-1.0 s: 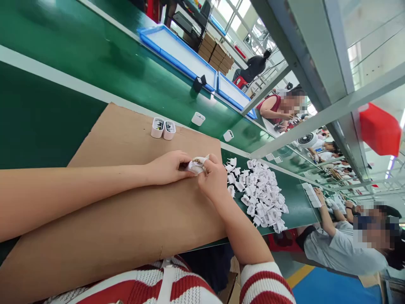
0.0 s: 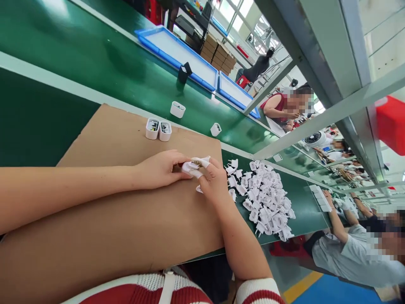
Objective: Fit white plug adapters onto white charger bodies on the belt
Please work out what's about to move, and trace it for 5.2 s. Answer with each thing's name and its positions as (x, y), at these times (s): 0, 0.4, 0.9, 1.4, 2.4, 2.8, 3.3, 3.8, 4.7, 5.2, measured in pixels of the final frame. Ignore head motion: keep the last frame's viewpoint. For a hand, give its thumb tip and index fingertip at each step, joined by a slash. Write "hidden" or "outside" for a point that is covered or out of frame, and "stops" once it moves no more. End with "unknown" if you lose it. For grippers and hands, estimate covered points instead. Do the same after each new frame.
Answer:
white charger body: (187, 169) (177, 171) (178, 177) (113, 68) (31, 39) stops
white charger body: (178, 109) (178, 109) (178, 109) (178, 109) (186, 166) (183, 170) (175, 167) (175, 167) (185, 171) (151, 87)
white two-pin plug adapter: (192, 167) (184, 170) (185, 176) (110, 56) (16, 16) stops
white two-pin plug adapter: hidden hidden hidden (209, 163) (210, 167) (200, 164) (179, 165) (180, 165) (186, 167) (150, 77)
left hand: (194, 176)/(193, 171) (193, 177)/(195, 166) (193, 178)/(189, 174) (139, 81)/(123, 74) (183, 170)/(197, 157) (192, 177)/(194, 168) (189, 176)/(181, 172) (189, 176)/(180, 172) (191, 170)/(188, 164) (170, 94)/(154, 79)
right hand: (198, 171)/(190, 160) (200, 174)/(192, 165) (199, 172)/(193, 165) (210, 167)/(209, 164) (206, 167)/(205, 158) (202, 166)/(204, 156) (199, 171)/(184, 160) (197, 172)/(183, 161) (200, 165)/(204, 152) (213, 163)/(218, 159)

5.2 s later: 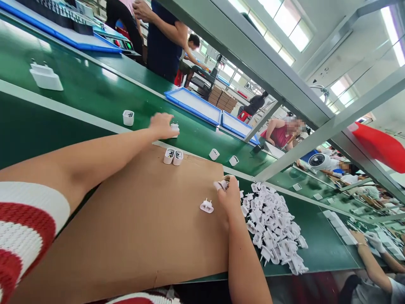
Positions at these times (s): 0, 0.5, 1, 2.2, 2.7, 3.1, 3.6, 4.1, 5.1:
white charger body: (174, 131) (115, 116) stops
white charger body: (128, 117) (143, 112) (190, 187) (185, 185) (187, 189) (147, 124) (136, 123) stops
white charger body: (214, 155) (214, 155) (214, 155) (214, 155) (214, 155) (214, 155) (160, 132) (196, 182) (196, 187)
white two-pin plug adapter: (175, 126) (114, 109) (114, 109) (114, 109) (114, 109) (114, 109) (114, 109) hidden hidden
white two-pin plug adapter: (222, 184) (219, 182) (206, 182) (190, 184) (189, 186) (149, 119) (136, 117) stops
white two-pin plug adapter: hidden hidden hidden hidden hidden (227, 192) (229, 190) (218, 179) (200, 186)
left hand: (184, 131)/(174, 123) (156, 116)/(151, 107) (201, 202)/(191, 186) (196, 196)/(189, 192) (196, 193)/(195, 187) (160, 126)/(147, 118) (170, 134)/(148, 126) (199, 183)/(202, 177) (200, 193)/(194, 193)
right hand: (216, 183)/(220, 179) (214, 181)/(216, 174) (208, 183)/(211, 176) (201, 193)/(194, 188) (201, 188)/(201, 176) (227, 198)/(221, 192) (227, 192)/(229, 188) (221, 179)/(220, 175) (208, 190)/(199, 182)

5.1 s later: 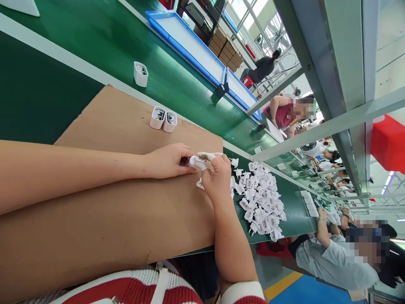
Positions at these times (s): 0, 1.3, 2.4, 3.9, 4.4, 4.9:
white charger body: (193, 162) (211, 110) (78, 17) stops
white charger body: (140, 73) (140, 73) hidden (198, 161) (196, 161) (201, 162)
white two-pin plug adapter: (198, 161) (212, 105) (91, 26) stops
white two-pin plug adapter: hidden hidden (229, 160) (203, 160) (201, 160) (206, 161)
left hand: (199, 170)/(191, 169) (202, 119)/(203, 110) unknown
right hand: (207, 168)/(198, 157) (229, 163)/(231, 154) (222, 155)/(222, 151) (209, 163)/(204, 156) (211, 167)/(204, 160) (210, 168)/(201, 158)

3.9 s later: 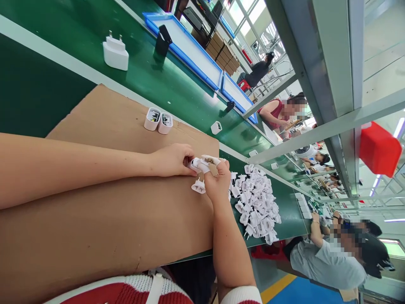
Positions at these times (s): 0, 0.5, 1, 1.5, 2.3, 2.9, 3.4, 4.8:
white charger body: (194, 164) (191, 164) (198, 166) (189, 95) (71, 24) stops
white charger body: (216, 127) (216, 127) (216, 127) (216, 127) (213, 127) (206, 165) (203, 163) (193, 105)
white two-pin plug adapter: (199, 163) (196, 163) (202, 164) (190, 88) (162, 74) stops
white two-pin plug adapter: hidden hidden hidden hidden (347, 221) (238, 174) (217, 165) (198, 100)
left hand: (200, 174)/(189, 168) (198, 175)/(189, 167) (200, 175)/(189, 169) (191, 105)/(180, 96) (207, 130)/(205, 125) (203, 171)/(195, 167) (203, 171)/(193, 167) (207, 102)/(176, 97)
right hand: (204, 166)/(200, 158) (207, 169)/(199, 162) (206, 171)/(196, 161) (235, 179)/(236, 173) (234, 162)/(232, 157) (214, 167)/(208, 159) (212, 167)/(204, 169) (240, 175)/(238, 165)

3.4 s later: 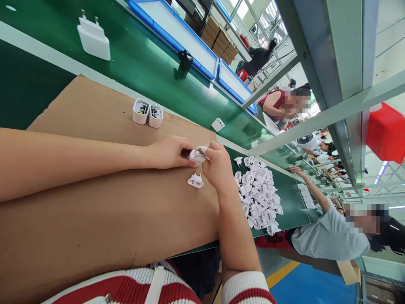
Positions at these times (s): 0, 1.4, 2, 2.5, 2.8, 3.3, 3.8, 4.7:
white charger body: (192, 155) (182, 93) (168, 79) stops
white charger body: (218, 124) (218, 124) (217, 127) (213, 168) (206, 163) (199, 159) (205, 166) (218, 150)
white two-pin plug adapter: (198, 155) (186, 86) (170, 71) stops
white two-pin plug adapter: hidden (246, 167) (243, 163) (224, 162) (208, 158) (202, 157) (205, 158) (212, 139)
left hand: (198, 165)/(188, 161) (200, 92)/(167, 87) (199, 126)/(200, 120) (199, 170)/(199, 151) (201, 167)/(200, 158) (201, 164)/(197, 162) (202, 164)/(197, 160) (201, 140)/(194, 136)
right hand: (208, 160)/(200, 163) (239, 168)/(238, 158) (230, 151)/(228, 151) (214, 156)/(215, 150) (213, 161)/(205, 150) (210, 162)/(198, 151) (208, 161)/(199, 155) (233, 166)/(231, 155)

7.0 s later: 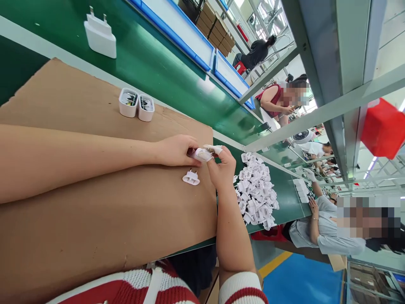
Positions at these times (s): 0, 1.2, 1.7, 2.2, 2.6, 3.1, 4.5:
white charger body: (197, 155) (192, 156) (201, 164) (191, 95) stops
white charger body: (146, 108) (146, 108) (146, 108) (146, 108) (147, 108) (186, 162) (183, 161)
white two-pin plug adapter: (204, 154) (200, 155) (207, 160) (193, 88) (190, 85) stops
white two-pin plug adapter: (191, 178) (191, 178) (191, 178) (191, 178) (200, 168) (207, 160) (188, 160)
left hand: (202, 165)/(194, 160) (201, 165)/(192, 160) (201, 163)/(200, 157) (203, 102)/(179, 90) (168, 122)/(144, 97) (190, 173)/(196, 158) (190, 171)/(183, 165)
right hand: (206, 153)/(202, 147) (210, 157)/(204, 151) (204, 153)/(208, 150) (189, 184)/(196, 179) (197, 175)/(199, 164) (205, 160)/(205, 152) (192, 160)/(189, 153)

